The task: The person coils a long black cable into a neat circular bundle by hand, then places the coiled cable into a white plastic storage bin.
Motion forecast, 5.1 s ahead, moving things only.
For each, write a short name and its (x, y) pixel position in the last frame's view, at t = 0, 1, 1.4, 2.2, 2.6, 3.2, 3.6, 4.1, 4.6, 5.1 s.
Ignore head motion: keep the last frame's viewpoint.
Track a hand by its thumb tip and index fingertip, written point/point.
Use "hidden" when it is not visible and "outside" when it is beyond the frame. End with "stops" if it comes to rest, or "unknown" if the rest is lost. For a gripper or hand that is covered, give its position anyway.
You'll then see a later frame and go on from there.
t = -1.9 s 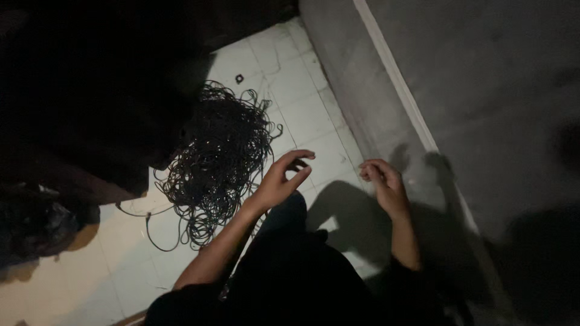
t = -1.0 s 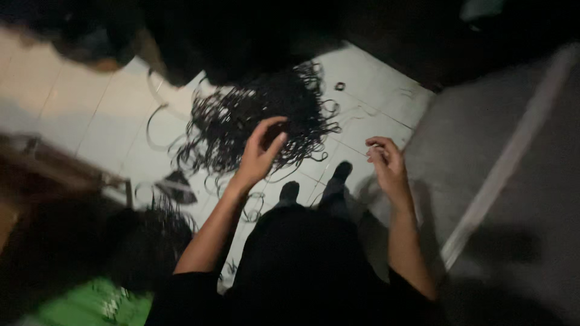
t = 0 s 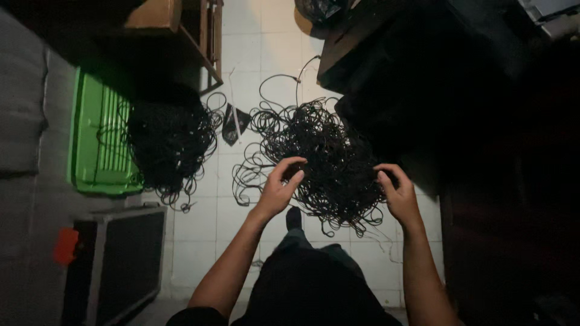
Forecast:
long black cable: hidden hidden (325, 182) (335, 190) (353, 228) (294, 200) (357, 255) (271, 217) (289, 216) (318, 234)
left hand: (302, 173)/(304, 161) (322, 176)/(321, 173) (319, 184)/(318, 183) (329, 197)/(326, 202) (352, 223)/(341, 243) (271, 187)/(288, 190) (358, 231)/(351, 250) (239, 200)/(257, 217) (287, 196)/(296, 208) (313, 220)/(315, 244)
right hand: (380, 173)/(375, 170) (339, 177)/(339, 177) (317, 181)/(319, 177) (343, 185)/(342, 188) (374, 199)/(373, 203) (389, 268)/(382, 262) (414, 213)/(407, 206) (324, 227)/(324, 232) (335, 250)/(330, 242) (345, 208)/(341, 204)

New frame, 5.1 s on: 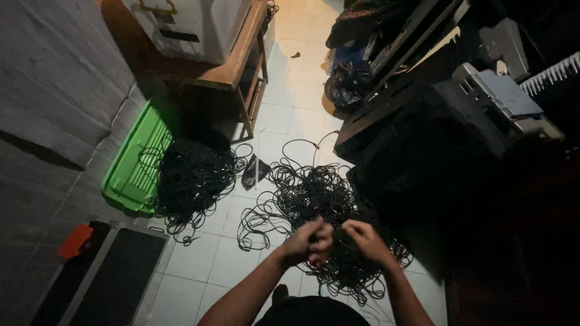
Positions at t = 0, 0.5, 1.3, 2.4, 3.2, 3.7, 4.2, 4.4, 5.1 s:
long black cable: (319, 241) (277, 197) (325, 247) (329, 259) (277, 193) (326, 221) (269, 185) (274, 180) (327, 251)
left hand: (320, 215)/(318, 237) (262, 178)/(275, 189) (335, 242)/(330, 252) (337, 235)/(335, 257) (295, 189)/(297, 204) (335, 218)/(330, 227) (248, 157)/(257, 170) (269, 162)/(280, 175) (340, 245)/(338, 251)
right hand: (345, 228)/(341, 227) (335, 261)/(331, 250) (347, 220)/(344, 222) (373, 210)/(367, 209) (341, 251)/(337, 248) (349, 209)/(347, 209) (337, 243)/(334, 242) (338, 249)/(336, 249) (353, 226)/(349, 228)

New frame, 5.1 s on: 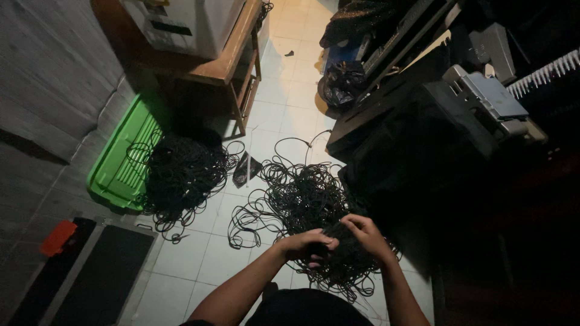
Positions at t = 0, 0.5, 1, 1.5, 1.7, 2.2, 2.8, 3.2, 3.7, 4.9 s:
long black cable: (319, 248) (293, 220) (274, 191) (312, 271) (308, 265) (265, 215) (310, 244) (310, 244) (256, 188) (284, 206)
left hand: (332, 241)/(330, 248) (292, 203)/(294, 211) (290, 181)/(294, 192) (326, 274)/(321, 275) (313, 270)/(308, 275) (256, 190)/(262, 200) (322, 232)/(310, 246) (313, 244)/(313, 251) (246, 164)/(250, 175) (289, 187)/(289, 195)
right hand: (345, 223)/(341, 225) (334, 230)/(330, 229) (326, 256)/(324, 255) (335, 240)/(336, 241) (331, 243)/(328, 251) (317, 273)/(317, 272) (351, 232)/(349, 226) (339, 227)/(335, 233) (325, 236)/(322, 235) (324, 230)/(324, 234)

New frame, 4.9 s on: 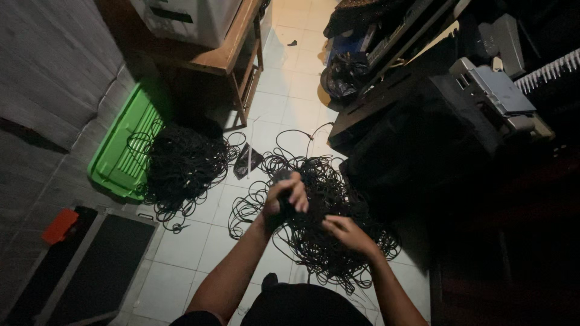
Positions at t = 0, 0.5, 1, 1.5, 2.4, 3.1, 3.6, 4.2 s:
long black cable: (285, 199) (308, 203) (315, 224) (262, 172) (303, 228) (266, 168) (328, 228) (322, 241)
left hand: (291, 180)/(291, 189) (323, 203)/(314, 215) (322, 227)/(317, 231) (277, 163)/(277, 167) (304, 233)/(302, 237) (279, 156)/(282, 160) (331, 207)/(335, 239) (334, 235)/(333, 245)
right hand: (325, 224)/(325, 228) (339, 227)/(336, 219) (337, 212)/(333, 217) (328, 250)/(326, 250) (375, 198)/(350, 204) (332, 237)/(331, 237) (348, 209)/(345, 210) (351, 197)/(345, 196)

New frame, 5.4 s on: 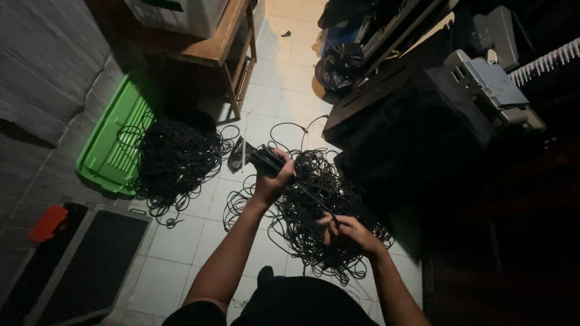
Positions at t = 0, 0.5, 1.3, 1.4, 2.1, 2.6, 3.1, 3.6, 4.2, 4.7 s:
long black cable: (271, 166) (305, 198) (278, 173) (277, 171) (307, 211) (314, 223) (311, 226) (269, 173) (320, 228) (306, 223)
left hand: (294, 164)/(289, 162) (316, 187)/(311, 206) (281, 169)/(291, 171) (282, 167)/(290, 168) (326, 214)/(315, 218) (314, 219)/(316, 232) (308, 222)/(309, 233) (268, 156)/(276, 163) (335, 233)/(332, 233) (303, 219)/(311, 229)
right hand: (340, 227)/(321, 222) (347, 213)/(340, 203) (327, 220)/(324, 216) (325, 225)/(324, 217) (342, 222)/(341, 216) (336, 212)/(328, 205) (347, 195)/(339, 196) (323, 228)/(321, 231) (341, 223)/(342, 211) (333, 208)/(327, 216)

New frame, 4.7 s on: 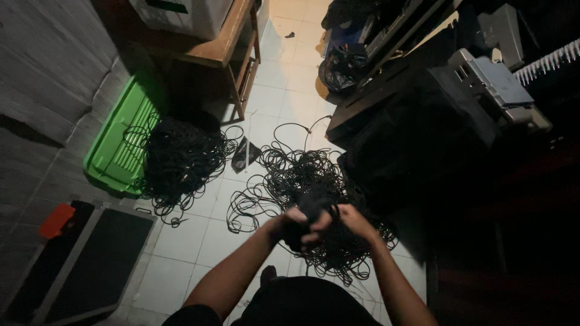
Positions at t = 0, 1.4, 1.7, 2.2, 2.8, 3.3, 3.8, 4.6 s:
long black cable: (307, 222) (314, 238) (311, 222) (268, 202) (311, 242) (315, 275) (292, 222) (308, 231)
left hand: (303, 217)/(311, 227) (312, 229)/(319, 250) (296, 213)/(310, 235) (259, 204)/(279, 203) (330, 238)/(326, 242) (326, 272)/(325, 287) (270, 217)/(289, 232) (324, 230)/(318, 236)
right hand: (334, 207)/(329, 215) (337, 209)/(335, 213) (327, 216)/(324, 205) (312, 235)/(310, 235) (340, 247)/(341, 236) (337, 244)/(341, 233) (322, 233)/(318, 230) (335, 221)/(337, 219)

